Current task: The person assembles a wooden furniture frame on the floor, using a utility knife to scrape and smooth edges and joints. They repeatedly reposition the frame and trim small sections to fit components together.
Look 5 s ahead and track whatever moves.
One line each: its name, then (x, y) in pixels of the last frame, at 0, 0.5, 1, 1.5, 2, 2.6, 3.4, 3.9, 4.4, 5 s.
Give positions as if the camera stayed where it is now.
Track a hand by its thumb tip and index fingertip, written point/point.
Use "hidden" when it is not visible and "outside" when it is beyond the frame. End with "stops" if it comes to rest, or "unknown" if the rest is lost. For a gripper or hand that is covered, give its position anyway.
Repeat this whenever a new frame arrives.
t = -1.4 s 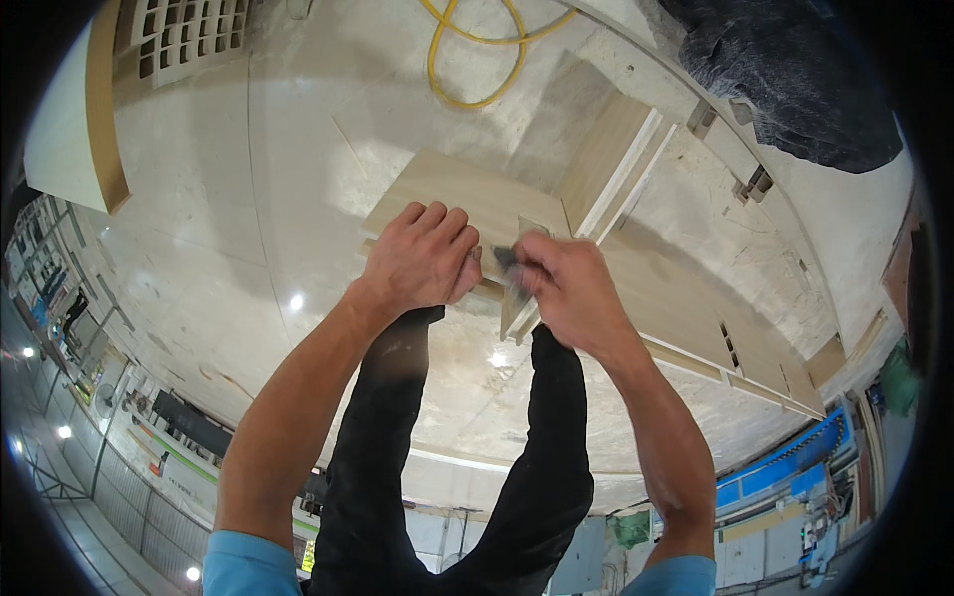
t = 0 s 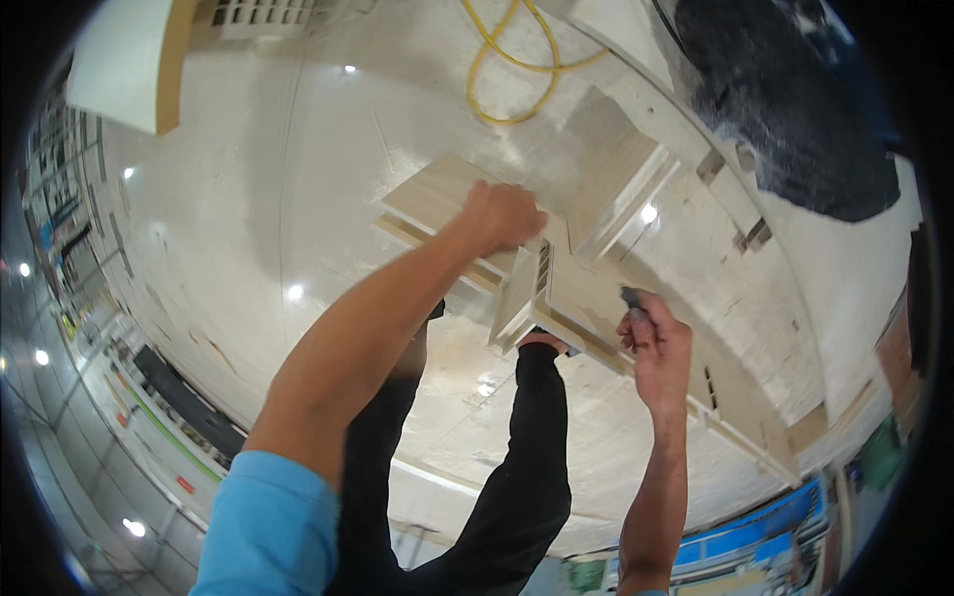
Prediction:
metal utility knife blade: (632, 301) (566, 239) (574, 244) (574, 244) (586, 274) (588, 276) (589, 308) (587, 322) (584, 340) (545, 311)
left hand: (532, 224)/(520, 209) (559, 365)/(542, 315) (603, 373)/(547, 315) (608, 375)/(544, 312) (607, 377)/(538, 310) (607, 379)/(533, 311) (606, 378)/(533, 310) (604, 378)/(534, 310) (542, 357)/(552, 331) (544, 322)/(555, 324)
right hand: (633, 312)/(626, 302) (594, 243)/(569, 236) (586, 244)/(565, 237) (586, 249)/(571, 240) (600, 280)/(582, 268) (606, 282)/(575, 272) (599, 309)/(567, 301) (585, 249)/(558, 243) (586, 347)/(585, 344) (614, 351)/(625, 321)

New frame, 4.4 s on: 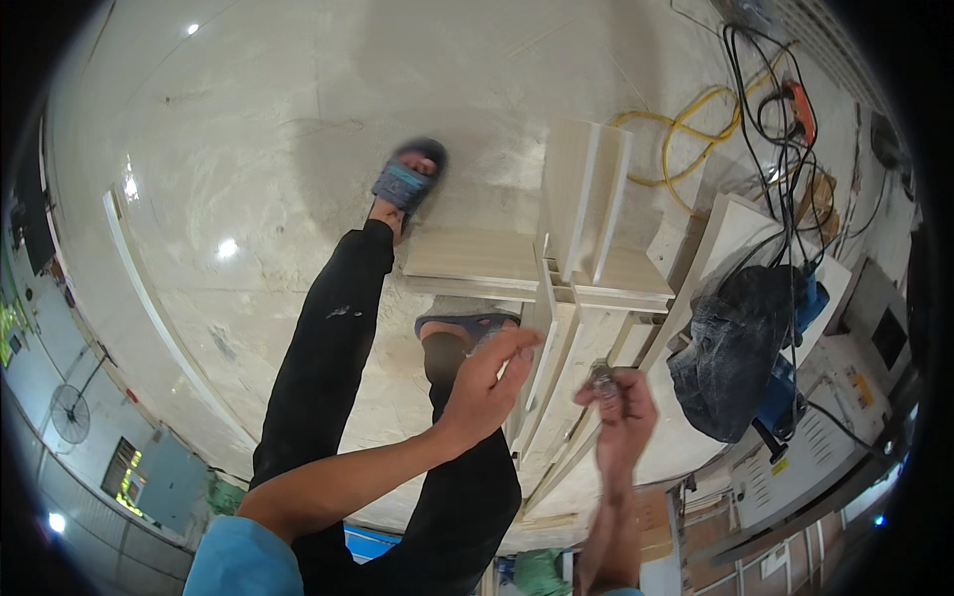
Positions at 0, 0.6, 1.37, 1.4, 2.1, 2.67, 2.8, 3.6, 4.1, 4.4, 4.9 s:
metal utility knife blade: (602, 378) (514, 303) (564, 248) (564, 247) (572, 278) (551, 264) (560, 250) (556, 254) (563, 251) (567, 249) (573, 246)
left hand: (525, 353)/(536, 335) (507, 311)/(505, 317) (558, 253)/(551, 249) (558, 252)/(551, 248) (561, 286)/(560, 285) (547, 274)/(542, 273) (553, 266)/(547, 266) (544, 269)/(542, 269) (561, 312)/(570, 304) (548, 277)/(549, 274) (556, 245)/(558, 242)
right hand: (601, 385)/(598, 381) (566, 388)/(596, 376) (578, 380)/(577, 375) (578, 380)/(577, 374) (583, 375)/(578, 374) (584, 377)/(580, 374) (585, 377)/(582, 373) (584, 378)/(576, 383) stops

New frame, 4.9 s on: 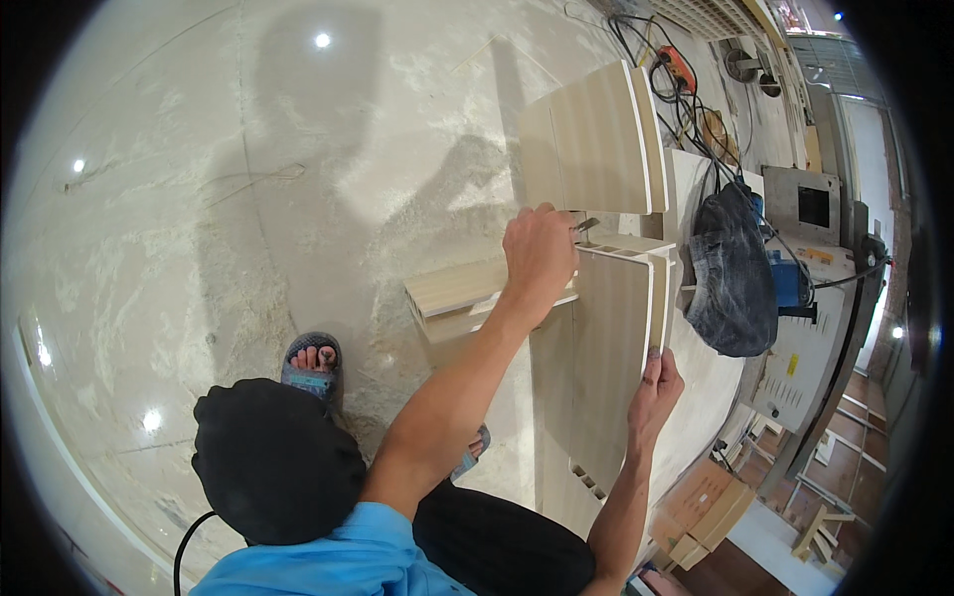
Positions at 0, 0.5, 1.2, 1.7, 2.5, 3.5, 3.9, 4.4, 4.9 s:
metal utility knife blade: (583, 226) (575, 238) (577, 230) hidden hidden (598, 236) (694, 341) (668, 411) (651, 449)
left hand: (566, 233)/(565, 231) (558, 251)/(558, 255) (563, 250)/(562, 249) (691, 318)/(690, 318) (581, 264)/(583, 256) (582, 266)/(589, 252) (678, 362)/(680, 347) (659, 395)/(661, 384) (574, 278)/(587, 232)
right hand: (656, 350)/(646, 371) (655, 348)/(646, 370) (655, 349)/(645, 369) (655, 348)/(642, 358) (655, 349)/(644, 367) (656, 349)/(648, 372) (663, 354)/(651, 351) (655, 425)/(643, 422) (639, 455)/(638, 448)

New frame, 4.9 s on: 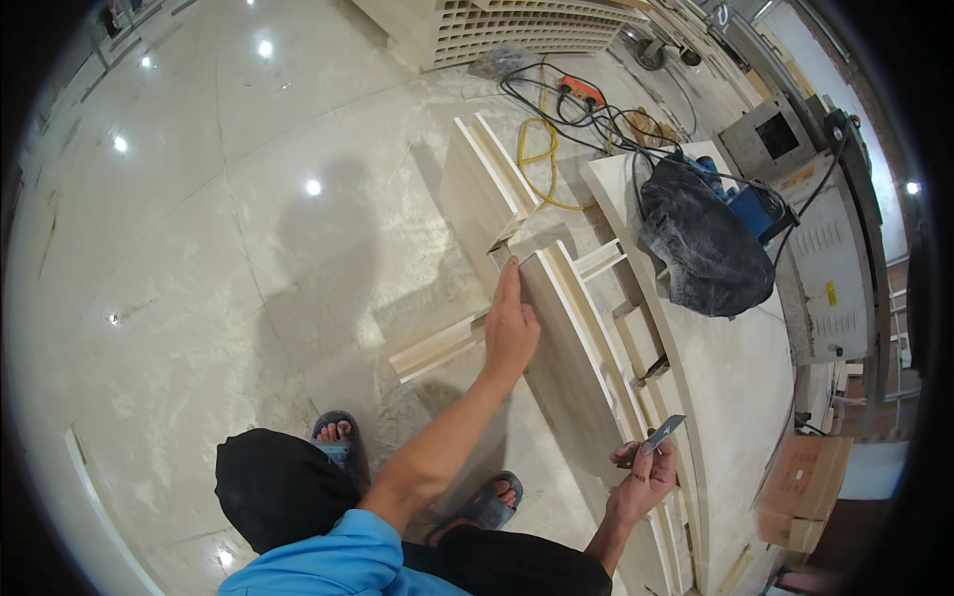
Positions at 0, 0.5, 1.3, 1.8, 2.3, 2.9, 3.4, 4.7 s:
metal utility knife blade: (663, 432) (671, 542) (586, 463) (583, 457) (599, 473) (593, 472) (596, 466) (585, 465)
left hand: (521, 304)/(513, 261) (719, 400)/(733, 378) (604, 445)/(621, 406) (599, 437)/(616, 397) (597, 429)/(616, 392) (599, 426)/(616, 387) (599, 425)/(616, 388) (596, 417)/(619, 380)
right hand: (651, 442)/(649, 437) (681, 545)/(672, 530) (574, 467)/(589, 461) (574, 458)/(589, 457) (592, 476)/(604, 471) (590, 472)/(604, 468) (595, 466)/(605, 464) (583, 466)/(595, 461)

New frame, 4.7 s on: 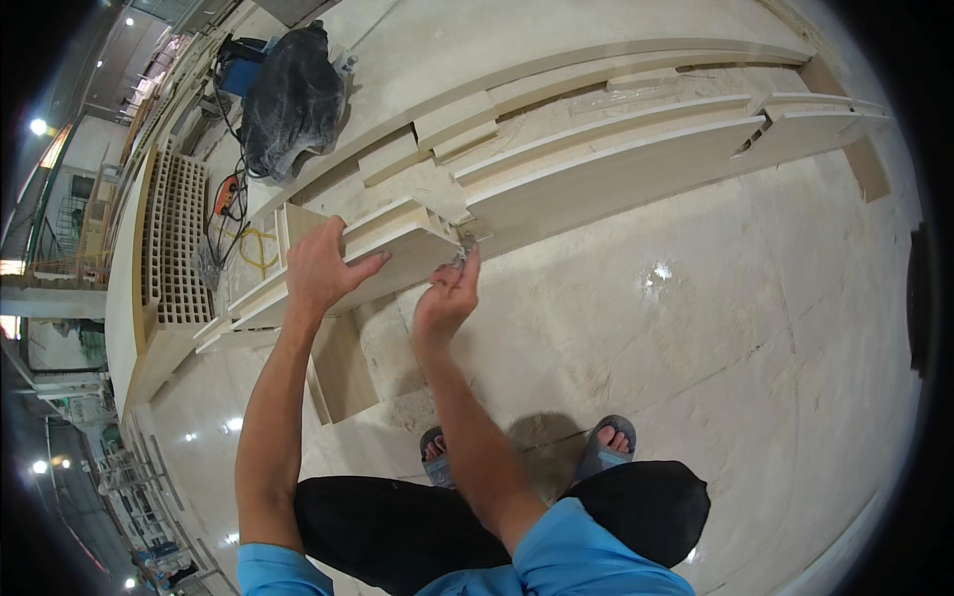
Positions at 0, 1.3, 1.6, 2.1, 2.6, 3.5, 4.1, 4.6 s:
metal utility knife blade: (461, 258) (460, 219) (425, 212) (461, 218) (461, 196) (472, 248) (472, 238) (471, 218)
left hand: (380, 258)/(341, 237) (389, 254)/(344, 240) (387, 258)/(343, 243) (389, 256)/(344, 241) (389, 260)/(348, 244) (417, 302)/(397, 269) stops
right hand: (454, 264)/(468, 240) (465, 226)/(465, 210) (449, 234)/(438, 219) (469, 227)/(472, 215) (481, 221)/(463, 200) (485, 244)/(482, 240) (486, 237)/(483, 233) (484, 219)/(485, 215)

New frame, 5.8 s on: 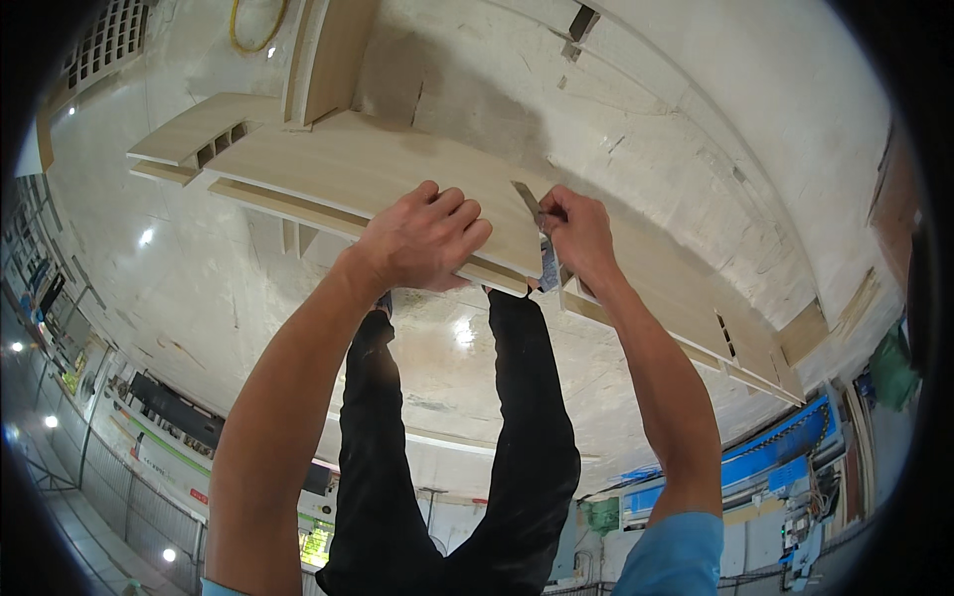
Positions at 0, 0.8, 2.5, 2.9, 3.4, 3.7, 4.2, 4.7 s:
metal utility knife blade: (529, 203) (522, 210) (663, 384) (616, 227) hidden hidden hidden (641, 237)
left hand: (456, 271)/(461, 233) (447, 270)/(455, 236) (515, 261)/(511, 247) (570, 341)/(551, 312) (633, 317)/(613, 290) (646, 325)/(635, 298) stops
right hand: (544, 218)/(546, 212) (537, 228)/(537, 222) (658, 395)/(662, 389) (632, 236)/(614, 220) (597, 195)/(572, 186) (588, 200)/(564, 192) (600, 198)/(573, 189) (639, 237)/(606, 225)

